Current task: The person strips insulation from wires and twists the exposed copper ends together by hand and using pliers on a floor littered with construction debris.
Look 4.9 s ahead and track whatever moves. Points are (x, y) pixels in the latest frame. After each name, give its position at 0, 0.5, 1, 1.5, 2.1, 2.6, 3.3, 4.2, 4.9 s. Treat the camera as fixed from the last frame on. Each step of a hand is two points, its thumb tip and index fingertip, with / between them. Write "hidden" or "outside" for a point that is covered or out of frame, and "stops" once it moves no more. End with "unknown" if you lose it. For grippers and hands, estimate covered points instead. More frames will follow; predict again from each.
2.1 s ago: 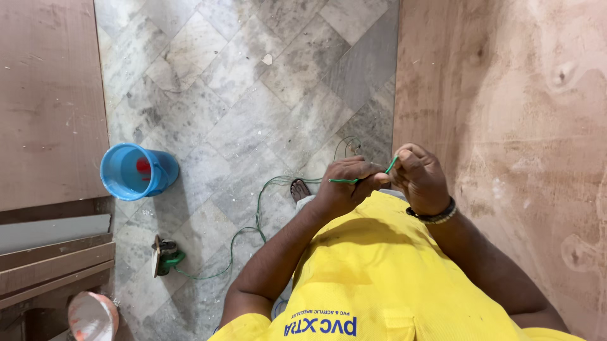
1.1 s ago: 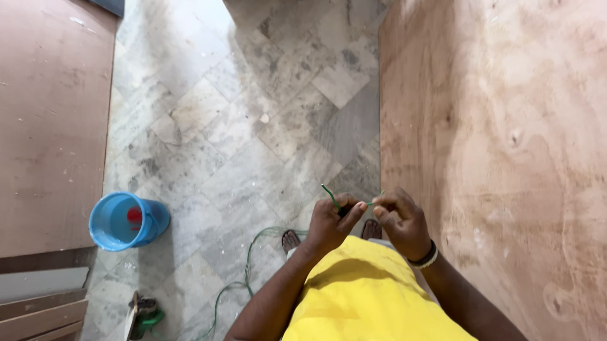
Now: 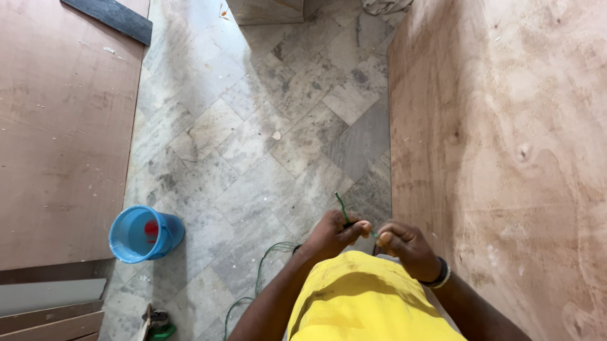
left hand: (369, 224)/(366, 235) (374, 226)/(372, 223) (366, 229)/(364, 236) (365, 232)/(362, 231) (367, 229)/(359, 242) (362, 221)/(357, 233) (356, 221)/(355, 234) (368, 224)/(362, 241) (370, 223)/(365, 239)
right hand: (383, 236)/(378, 243) (380, 232)/(378, 234) (382, 230)/(375, 239) (372, 231)/(374, 236) (374, 228)/(377, 242) (368, 224)/(367, 224) (366, 225)/(370, 234) (383, 228)/(383, 237) (377, 212)/(376, 222)

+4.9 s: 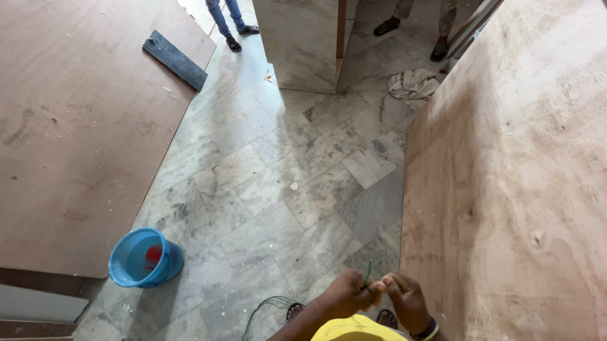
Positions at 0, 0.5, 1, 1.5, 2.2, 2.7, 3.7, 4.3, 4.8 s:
green electrical wire: (368, 282) (366, 283) (350, 275) (360, 283) (365, 278) (361, 276) (349, 276) (351, 279) (348, 290)
left hand: (378, 287)/(370, 304) (377, 286)/(371, 303) (367, 280)/(362, 290) (368, 282)/(365, 300) (383, 286)/(380, 284) (376, 279)/(374, 283) (364, 281)/(363, 290) (366, 280)/(358, 299) (364, 303)/(360, 306)
right hand: (385, 277)/(383, 289) (390, 268)/(386, 284) (372, 288)/(374, 291) (376, 306)/(374, 311) (391, 281)/(388, 277) (383, 282)/(385, 277) (376, 283)/(370, 297) (369, 288)/(374, 285) (371, 310)/(373, 330)

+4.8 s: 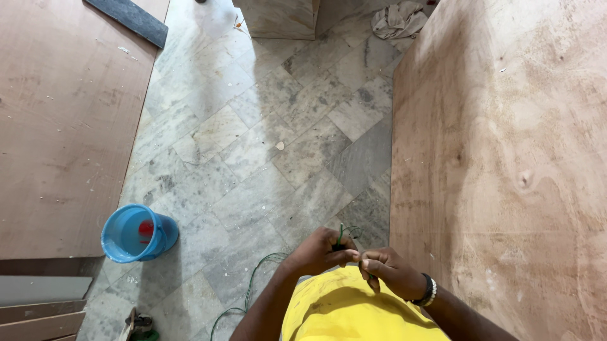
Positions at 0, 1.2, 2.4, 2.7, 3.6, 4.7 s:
green electrical wire: (341, 244) (350, 241) (344, 236) (350, 236) (349, 228) (359, 282)
left hand: (358, 255)/(353, 258) (366, 250)/(361, 255) (361, 227)/(354, 255) (365, 225)/(356, 249) (363, 220)/(357, 244) (367, 282)/(356, 271)
right hand: (365, 260)/(368, 277) (371, 249)/(372, 257) (371, 244)/(380, 233) (378, 235)/(380, 228) (375, 241)/(380, 225) (399, 276)/(408, 292)

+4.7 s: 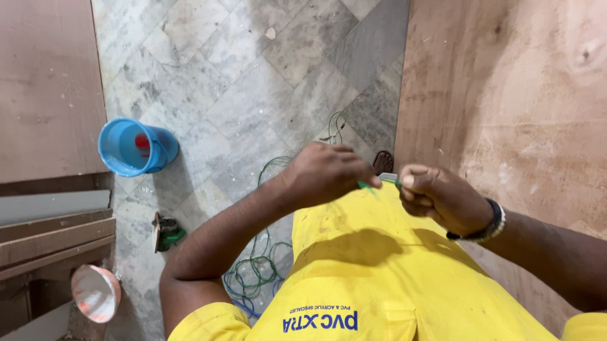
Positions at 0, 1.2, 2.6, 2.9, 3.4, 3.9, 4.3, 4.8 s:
green electrical wire: (366, 185) (334, 134) (336, 128) (358, 137) (356, 143) (351, 142) stops
left hand: (375, 186)/(363, 175) (332, 140)/(328, 154) (332, 126)/(346, 127) (346, 135)/(355, 154) (382, 138)/(385, 129) (369, 133)/(376, 145) (382, 140)/(380, 138) (372, 134)/(374, 144)
right hand: (410, 176)/(417, 191) (367, 180)/(372, 191) (387, 133)/(378, 120) (402, 126)/(396, 120) (404, 122)/(401, 116) (396, 121)/(398, 113) (393, 136)/(396, 130) (384, 133)/(391, 127)

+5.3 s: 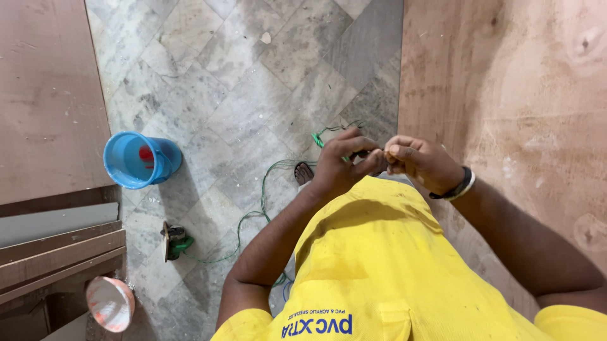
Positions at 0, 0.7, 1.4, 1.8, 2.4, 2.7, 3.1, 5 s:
green electrical wire: (351, 155) (353, 145) (369, 148) (371, 150) (378, 150) (375, 141) (388, 141) (401, 135)
small metal cutter blade: hidden (381, 157) hidden hidden hidden hidden hidden outside
left hand: (378, 155)/(374, 151) (377, 145)/(377, 149) (347, 127)/(379, 146) (356, 135)/(388, 132) (388, 159)/(386, 134) (391, 156)/(388, 159) (386, 159)/(388, 158) (398, 132)/(401, 138)
right hand: (395, 147)/(390, 146) (391, 137)/(385, 147) (378, 153)/(373, 135) (373, 151)/(374, 144) (383, 139)/(383, 132) (379, 149)/(376, 135) (384, 145)/(382, 144) outside

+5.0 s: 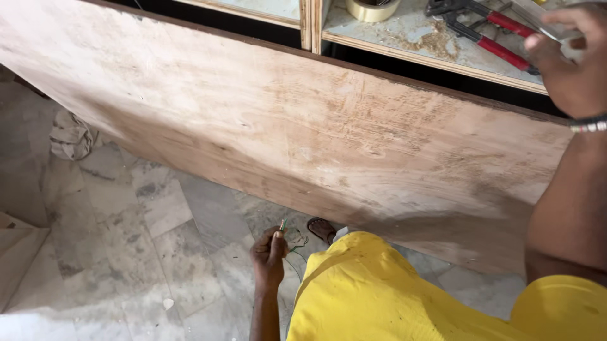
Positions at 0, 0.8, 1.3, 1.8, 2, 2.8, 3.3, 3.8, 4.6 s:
green electrical wire: (282, 230) (275, 238) (265, 268) (271, 269) (273, 268) (282, 271) (287, 269) stops
red-handled pincer pliers: (482, 27) (369, 160) (322, 216) (303, 222) (298, 228) (301, 235) (302, 238) (302, 236) (313, 237)
left hand: (278, 233)/(285, 230) (272, 239)/(281, 238) (263, 278)/(267, 272) (272, 277)/(274, 273) (273, 276)/(276, 273) (283, 277)/(285, 279) (286, 277)/(290, 280) (284, 277)/(288, 280) (287, 276)/(289, 275)

